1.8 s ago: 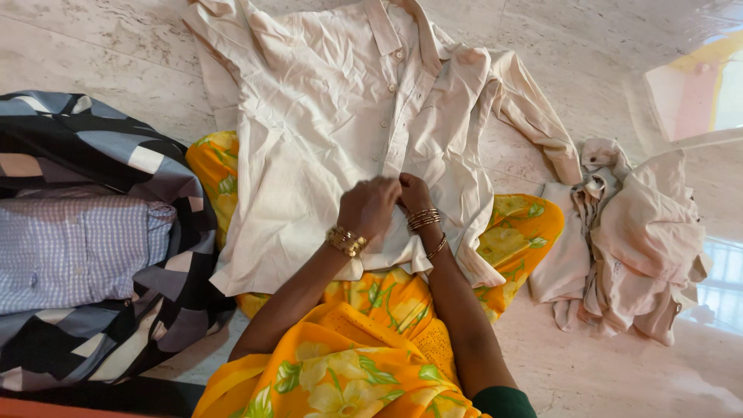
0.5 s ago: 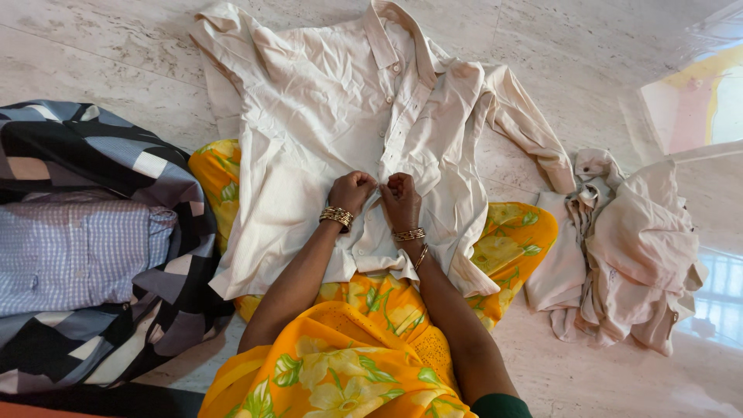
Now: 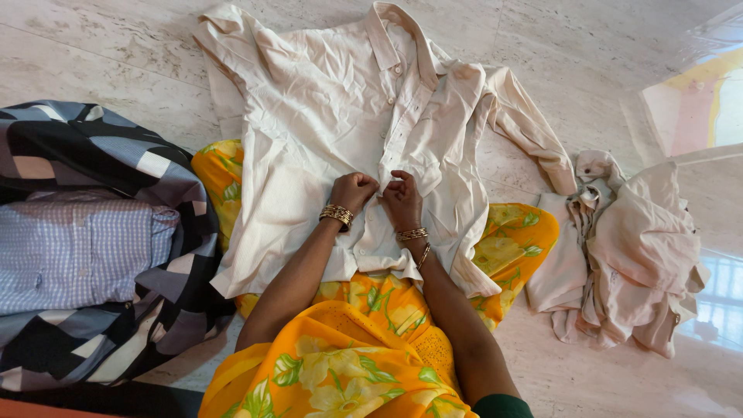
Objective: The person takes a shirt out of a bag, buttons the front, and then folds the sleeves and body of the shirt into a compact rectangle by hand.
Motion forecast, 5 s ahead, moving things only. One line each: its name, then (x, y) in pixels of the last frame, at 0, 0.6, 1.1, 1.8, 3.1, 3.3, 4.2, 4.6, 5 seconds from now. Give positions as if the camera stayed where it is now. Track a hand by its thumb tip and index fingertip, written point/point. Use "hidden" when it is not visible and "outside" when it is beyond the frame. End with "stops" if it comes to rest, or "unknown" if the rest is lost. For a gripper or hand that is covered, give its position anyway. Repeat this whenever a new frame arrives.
left hand: (376, 186)/(373, 187) (378, 186)/(371, 184) (374, 189)/(365, 185) (376, 195)/(369, 188) (381, 173)/(380, 175) (382, 173)/(381, 174) (385, 171)/(382, 175) (385, 174)/(376, 168) (386, 176)/(378, 169)
right hand: (387, 190)/(394, 174) (378, 191)/(388, 176) (381, 192)/(394, 180) (386, 192)/(395, 180) (390, 174)/(400, 160) (389, 172)/(399, 159) (389, 171)/(399, 153) (389, 173)/(399, 154) (390, 175)/(401, 162)

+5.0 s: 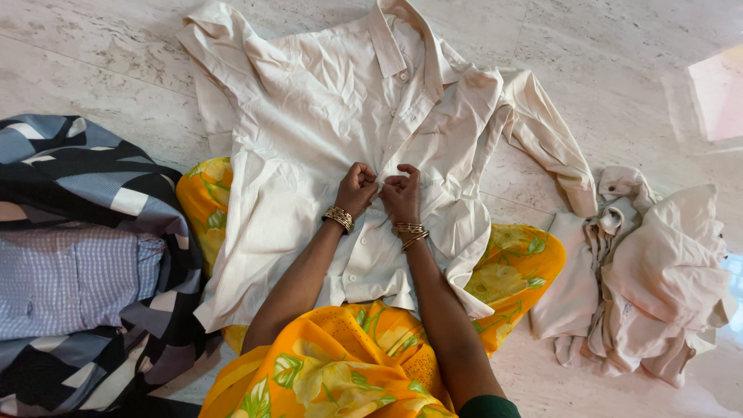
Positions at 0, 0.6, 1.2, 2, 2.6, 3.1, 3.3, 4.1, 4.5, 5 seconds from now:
cream long-sleeved button shirt: (366, 154) (363, 157) (362, 157) (363, 173) (374, 178) (368, 178) (368, 170) (368, 175) (367, 158) (363, 154)
left hand: (379, 184)/(371, 176) (379, 183)/(367, 176) (376, 183)/(363, 177) (374, 195)/(369, 187) (360, 146)/(344, 118) (385, 205)/(383, 172) (384, 207)/(382, 175) (389, 207)/(387, 174) (391, 205)/(387, 174) (388, 201)/(385, 169)
right hand: (384, 186)/(398, 169) (381, 185)/(390, 174) (381, 188)/(390, 177) (430, 142)/(436, 134) (436, 116)/(448, 99) (441, 112)/(446, 107) (401, 63)/(412, 55) (434, 26)/(440, 23) (349, 56)/(357, 24) (383, 59)/(385, 50)

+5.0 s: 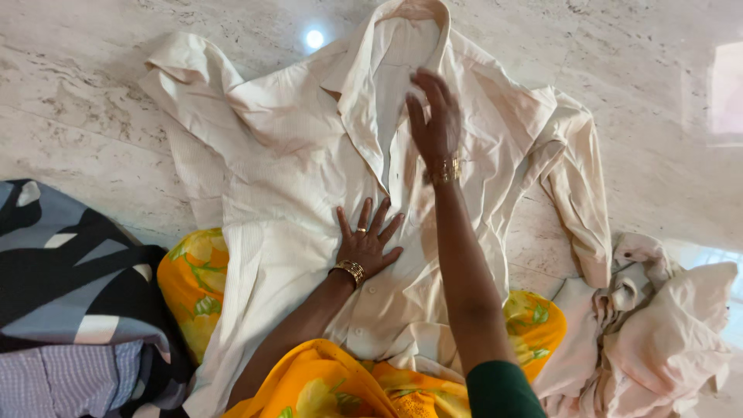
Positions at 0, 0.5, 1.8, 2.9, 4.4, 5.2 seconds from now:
cream long-sleeved button shirt: (377, 203) (375, 211) (379, 208) (380, 208) (375, 220) (372, 222)
left hand: (400, 251)/(400, 215) (401, 255)/(405, 217) (393, 196)/(389, 185) (394, 191)/(392, 194) stops
right hand: (411, 98)/(415, 85) (409, 173)/(414, 169) (406, 193)/(408, 188) (402, 192)/(406, 188) (405, 196)/(405, 191) (402, 198)/(405, 194)

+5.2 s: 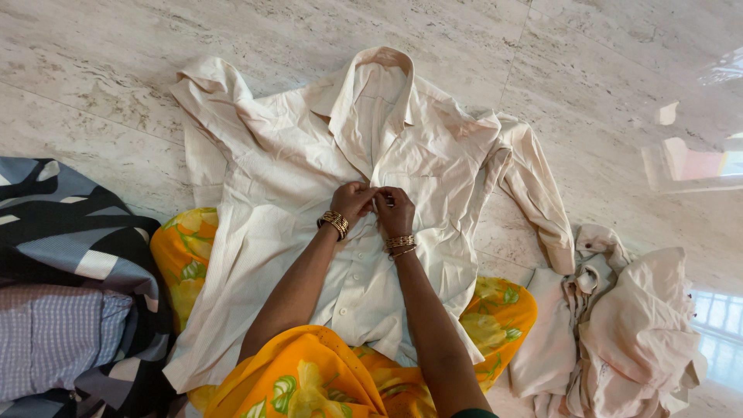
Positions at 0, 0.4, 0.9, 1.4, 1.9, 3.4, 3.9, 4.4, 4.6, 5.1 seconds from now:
left hand: (375, 188)/(375, 192) (374, 189)/(369, 195) (376, 192)/(373, 196) (375, 204)/(370, 197) (380, 207)/(374, 205) (371, 153)/(372, 154) (373, 157)/(375, 153) (372, 156)/(373, 158) (374, 159)/(373, 160) (367, 155)/(370, 155)
right hand: (378, 194)/(381, 190) (377, 196)/(382, 192) (379, 193)/(382, 192) (383, 174)/(389, 168) (401, 124)/(400, 119) (378, 160)/(384, 153) (372, 166)/(388, 144) (372, 171)/(384, 150) (373, 170)/(384, 150) (370, 164)/(379, 152)

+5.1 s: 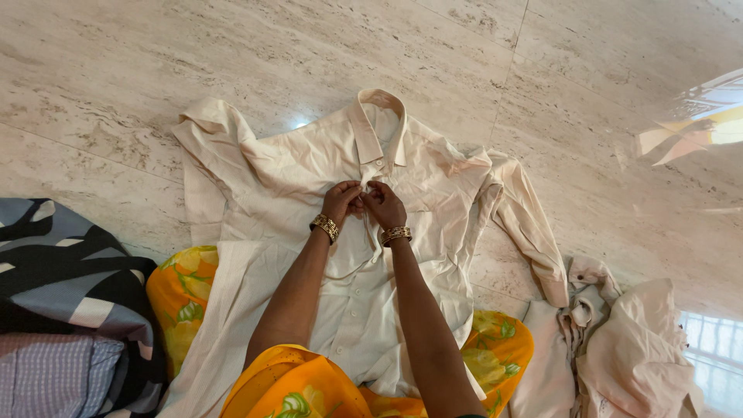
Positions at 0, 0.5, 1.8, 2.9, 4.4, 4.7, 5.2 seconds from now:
left hand: (359, 187)/(362, 186) (365, 191)/(365, 191) (366, 188)/(366, 191) (367, 189)/(367, 190) (363, 194)/(362, 192) (342, 194)/(340, 187) (328, 161)/(308, 143)
right hand: (362, 195)/(370, 183) (375, 189)/(373, 186) (375, 189)/(381, 188) (371, 195)/(375, 191) (368, 192)/(368, 188) (455, 186)/(487, 174) (436, 187)/(460, 168)

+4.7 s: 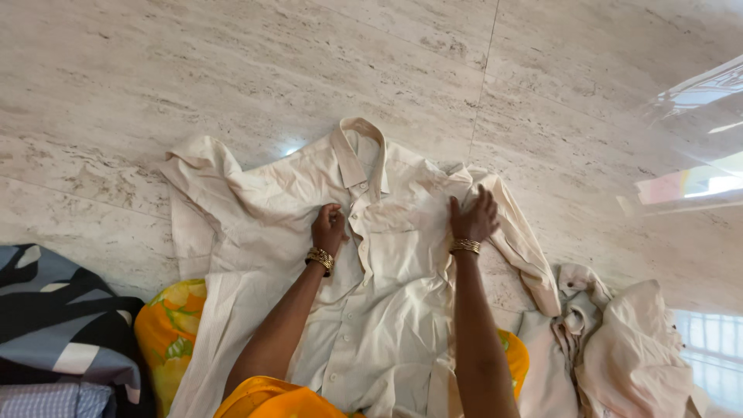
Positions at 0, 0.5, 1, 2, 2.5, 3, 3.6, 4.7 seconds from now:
cream long-sleeved button shirt: (348, 276) (360, 277) (451, 215) (415, 153) (398, 127) (409, 152) (400, 143) (394, 402)
left hand: (343, 215)/(340, 208) (328, 184)/(308, 168) (418, 32)/(403, 11) (174, 140)/(164, 127) (315, 227)/(325, 206) (250, 257)/(256, 245) (181, 318)/(195, 307) outside
right hand: (451, 200)/(481, 186) (433, 202)/(455, 182) (663, 141)/(685, 145) (319, 390)/(304, 381) (466, 239)/(478, 227) (511, 226)/(522, 213) (469, 227)/(483, 211) (339, 413)/(353, 354)

